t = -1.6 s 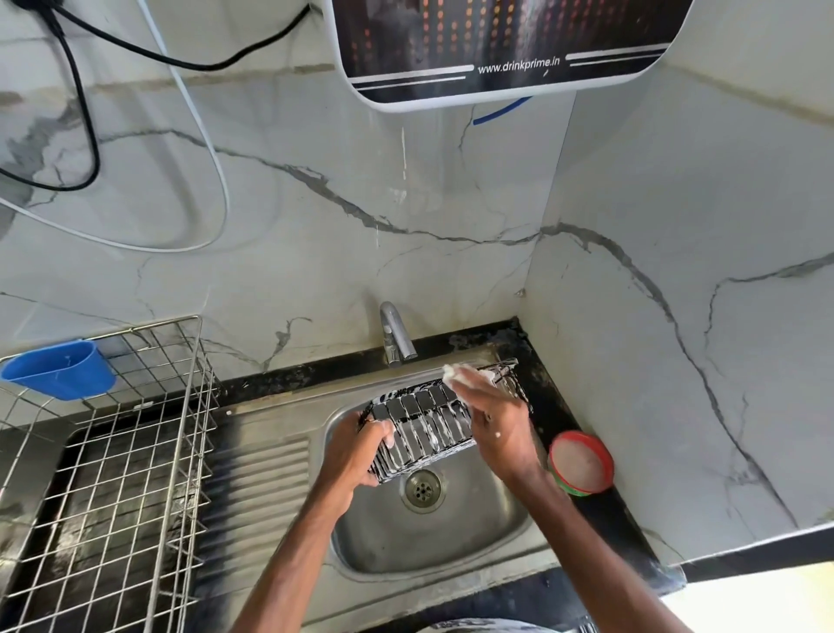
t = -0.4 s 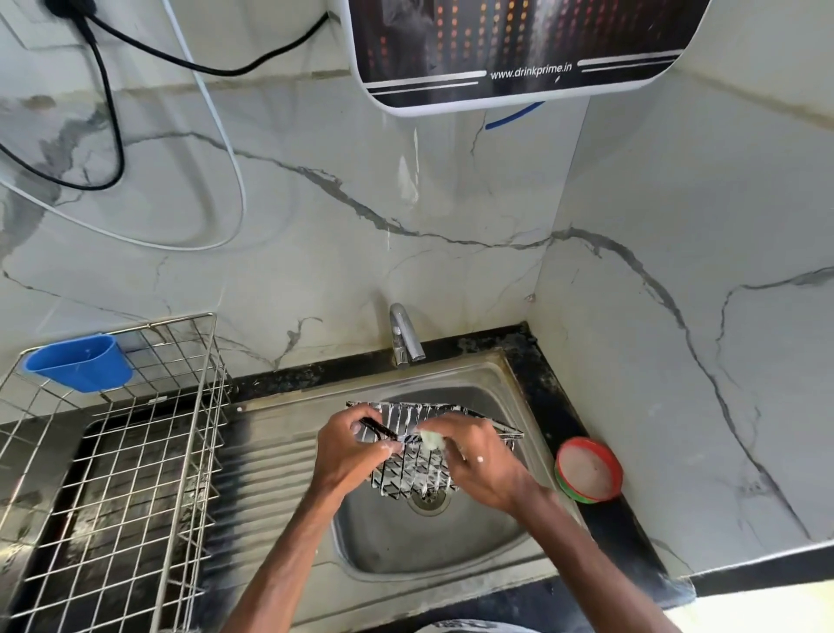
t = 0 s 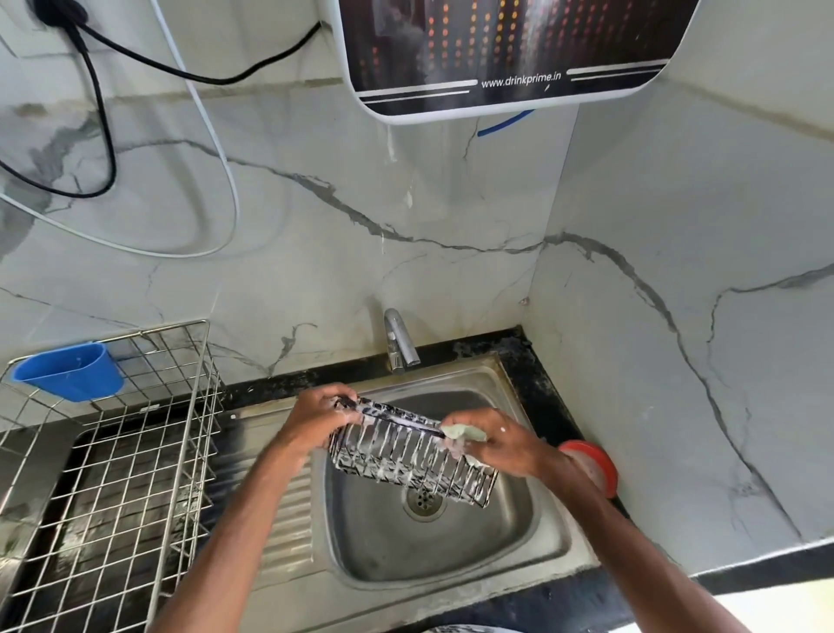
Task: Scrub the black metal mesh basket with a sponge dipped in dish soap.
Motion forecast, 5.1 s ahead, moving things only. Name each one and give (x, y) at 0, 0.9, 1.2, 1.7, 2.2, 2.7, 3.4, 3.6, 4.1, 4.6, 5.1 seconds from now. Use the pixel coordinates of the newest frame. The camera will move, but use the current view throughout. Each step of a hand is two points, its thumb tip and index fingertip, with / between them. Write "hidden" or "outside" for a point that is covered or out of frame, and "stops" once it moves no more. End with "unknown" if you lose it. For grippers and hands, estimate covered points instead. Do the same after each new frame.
black metal mesh basket: (412, 453) (437, 465) (443, 474) (451, 481) (456, 481) (456, 483) (455, 488) (451, 485) (444, 472) (440, 457) (435, 466)
pale green sponge: (463, 435) (429, 462) (442, 420) (428, 386) (417, 391) (392, 412) (429, 410) (415, 407) (426, 393) (430, 375) (436, 392)
left hand: (361, 420)/(362, 398) (387, 433)/(392, 446) (390, 423)/(390, 440) (407, 422)/(391, 431) (413, 419)/(393, 418) (420, 434)/(397, 413) (419, 423)/(390, 422) (421, 423)/(410, 435) (413, 404)/(375, 402) (416, 398)/(403, 403) (435, 410)/(402, 399)
right hand: (457, 444)/(446, 436) (427, 446)/(412, 455) (455, 418)/(444, 416) (440, 385)/(444, 372) (418, 389)/(423, 377) (402, 418)/(401, 405) (449, 411)/(437, 406) (426, 413)/(419, 406) (437, 399)/(426, 382) (456, 390)/(437, 379) (453, 405)/(444, 394)

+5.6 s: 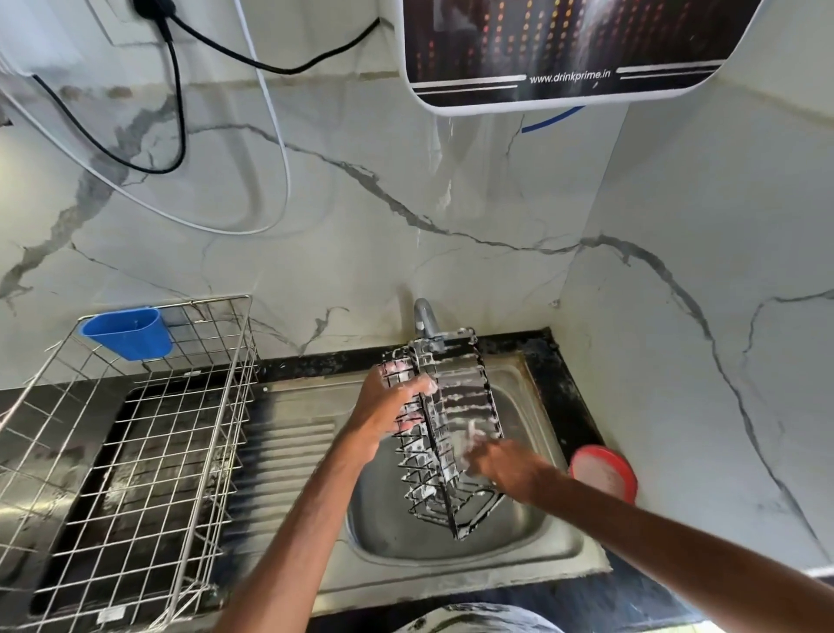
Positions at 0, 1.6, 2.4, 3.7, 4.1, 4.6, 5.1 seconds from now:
black metal mesh basket: (446, 431) (445, 425) (424, 389) (444, 393) (447, 384) (446, 383) (440, 386)
pale green sponge: (468, 444) (481, 417) (481, 432) (480, 431) (462, 446) (457, 445) (484, 436)
left hand: (430, 381)/(403, 368) (444, 375)/(410, 363) (400, 343)/(398, 350) (423, 382)/(399, 351) (431, 398)/(411, 346) (419, 414)/(418, 345) (423, 413)/(410, 340)
right hand: (482, 461)/(465, 453) (492, 473)/(488, 445) (522, 442)/(487, 434) (495, 432)/(472, 448) (480, 446)/(461, 451) (488, 451)/(466, 446) (512, 467)/(484, 461)

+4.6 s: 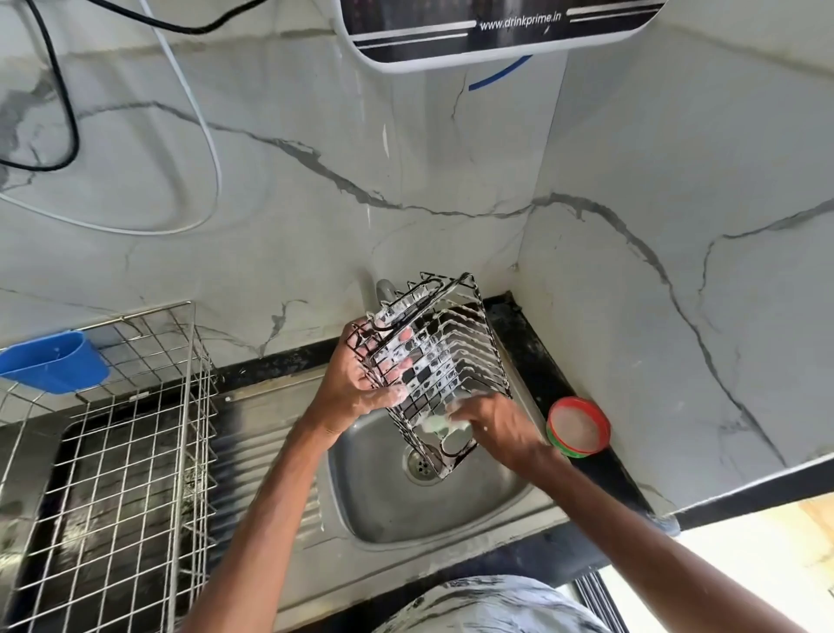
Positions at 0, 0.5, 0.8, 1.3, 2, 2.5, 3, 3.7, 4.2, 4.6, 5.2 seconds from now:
black metal mesh basket: (429, 364) (423, 368) (427, 367) (430, 369) (436, 385) (435, 390) (409, 367) (403, 419) (408, 414) (404, 415) (413, 394)
pale green sponge: (443, 422) (468, 408) (447, 438) (443, 444) (443, 438) (434, 464) (469, 424) (439, 341) (412, 334) (449, 345) (424, 422)
left hand: (405, 401)/(394, 329) (410, 398)/(384, 325) (406, 397)/(386, 333) (415, 398)/(392, 333) (415, 414)/(398, 351) (410, 413)/(388, 355) (380, 403)/(364, 347) (320, 385)/(350, 395) (393, 395)/(383, 385) (394, 409)/(375, 397) (412, 407)/(372, 359)
right hand: (474, 422)/(451, 421) (499, 433)/(471, 432) (461, 463)/(435, 469) (463, 461)/(436, 466) (453, 416)/(438, 428) (449, 453)/(426, 464) (485, 427)/(480, 433) (458, 335)/(440, 334) (421, 325)/(407, 322) (467, 346)/(450, 335) (424, 443)/(416, 438)

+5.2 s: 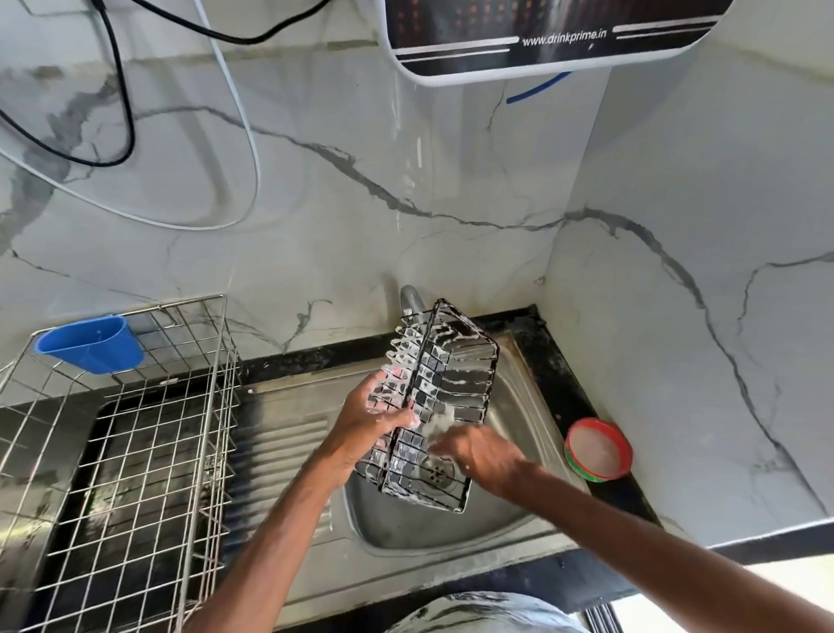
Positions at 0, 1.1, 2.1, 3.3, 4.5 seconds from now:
black metal mesh basket: (430, 403) (433, 405) (417, 392) (461, 452) (418, 439)
pale green sponge: (439, 432) (473, 376) (437, 469) (453, 398) (439, 422)
left hand: (428, 416)/(391, 364) (427, 418)/(392, 363) (403, 411)/(379, 364) (411, 446)/(419, 456) (374, 458)/(384, 425)
right hand: (438, 453)/(430, 447) (498, 378)/(479, 370) (455, 472)/(432, 476) (471, 392)/(462, 403) (462, 417)/(449, 420)

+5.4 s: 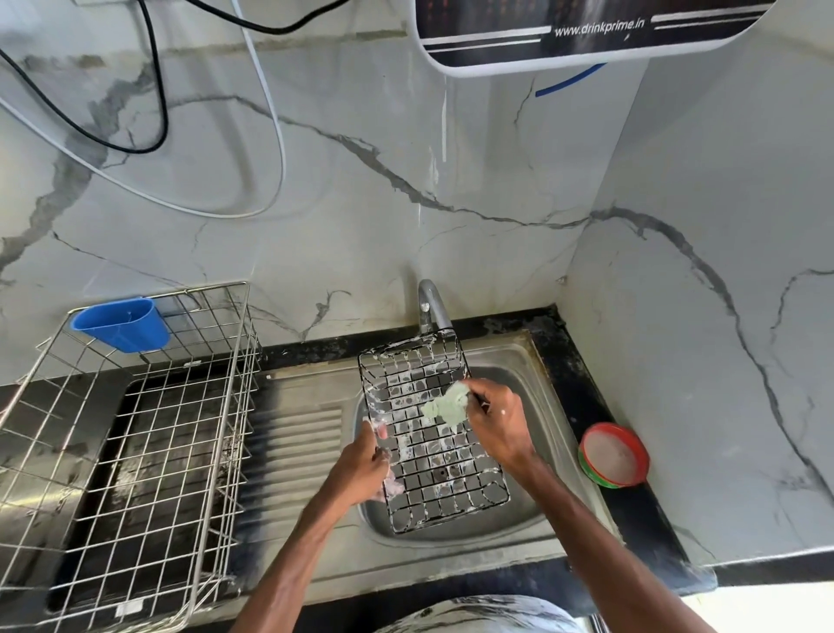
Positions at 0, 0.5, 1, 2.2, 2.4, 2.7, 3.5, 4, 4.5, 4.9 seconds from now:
black metal mesh basket: (431, 433) (432, 436) (458, 426) (476, 413) (472, 419) (478, 413) (467, 394) (479, 420) (479, 416) (480, 408)
pale green sponge: (448, 406) (427, 398) (429, 388) (436, 384) (476, 359) (445, 400) (448, 452) (483, 378) (473, 397) (474, 444)
left hand: (383, 449)/(380, 436) (389, 455)/(384, 445) (411, 446)/(409, 431) (433, 420)/(421, 391) (434, 426)/(421, 394) (439, 418)/(428, 388) (429, 416)/(416, 394) (446, 416)/(435, 391) (446, 428)/(433, 409) (450, 422)/(440, 406)
right hand: (473, 398)/(456, 389) (451, 384)/(434, 385) (434, 382)/(423, 373) (448, 385)/(432, 388) (490, 376)/(479, 358) (447, 411)/(436, 410) (452, 453)/(442, 445) (494, 366)/(494, 358) (491, 396)/(484, 378) (493, 438)/(479, 426)

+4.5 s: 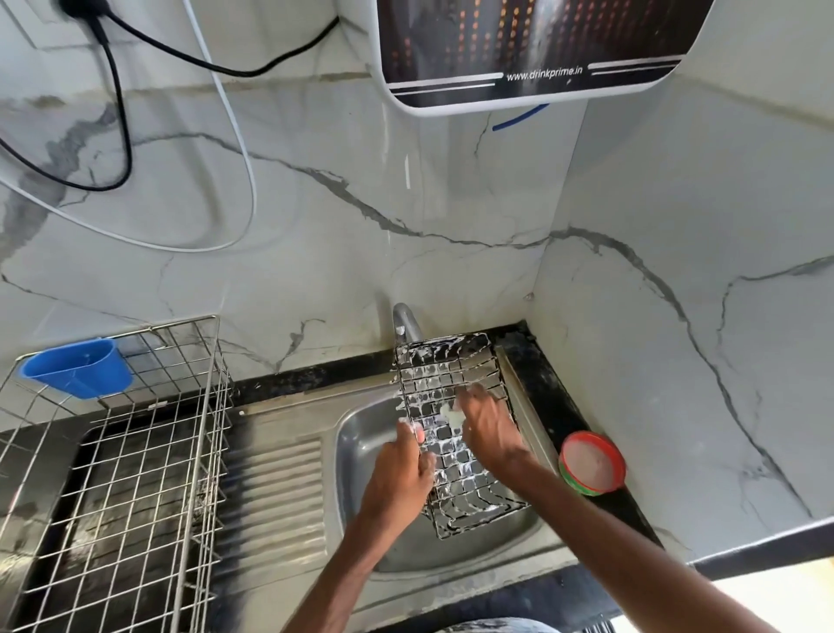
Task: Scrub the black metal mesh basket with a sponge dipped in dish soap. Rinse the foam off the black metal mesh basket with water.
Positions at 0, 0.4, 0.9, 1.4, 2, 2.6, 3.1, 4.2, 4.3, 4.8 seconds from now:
black metal mesh basket: (461, 433) (462, 426) (492, 431) (504, 424) (493, 437) (453, 449) (455, 436) (437, 412) (441, 413) (446, 413)
pale green sponge: (453, 415) (458, 462) (533, 409) (584, 454) stops
left hand: (429, 448)/(415, 430) (433, 442)/(422, 427) (459, 445)/(451, 428) (475, 436)/(466, 423) (453, 447)/(447, 423) (391, 443)/(401, 406) (408, 379)/(413, 353) (415, 375)/(427, 376) (422, 379)/(431, 381) (429, 388)/(435, 383)
right hand: (472, 413)/(463, 395) (476, 455)/(461, 444) (553, 410)/(532, 398) (597, 458)/(596, 447) (549, 386)/(552, 371) (482, 431)/(479, 401) (444, 423)/(471, 407) (451, 395)/(448, 401) (456, 394)/(452, 398) (462, 394)/(456, 394)

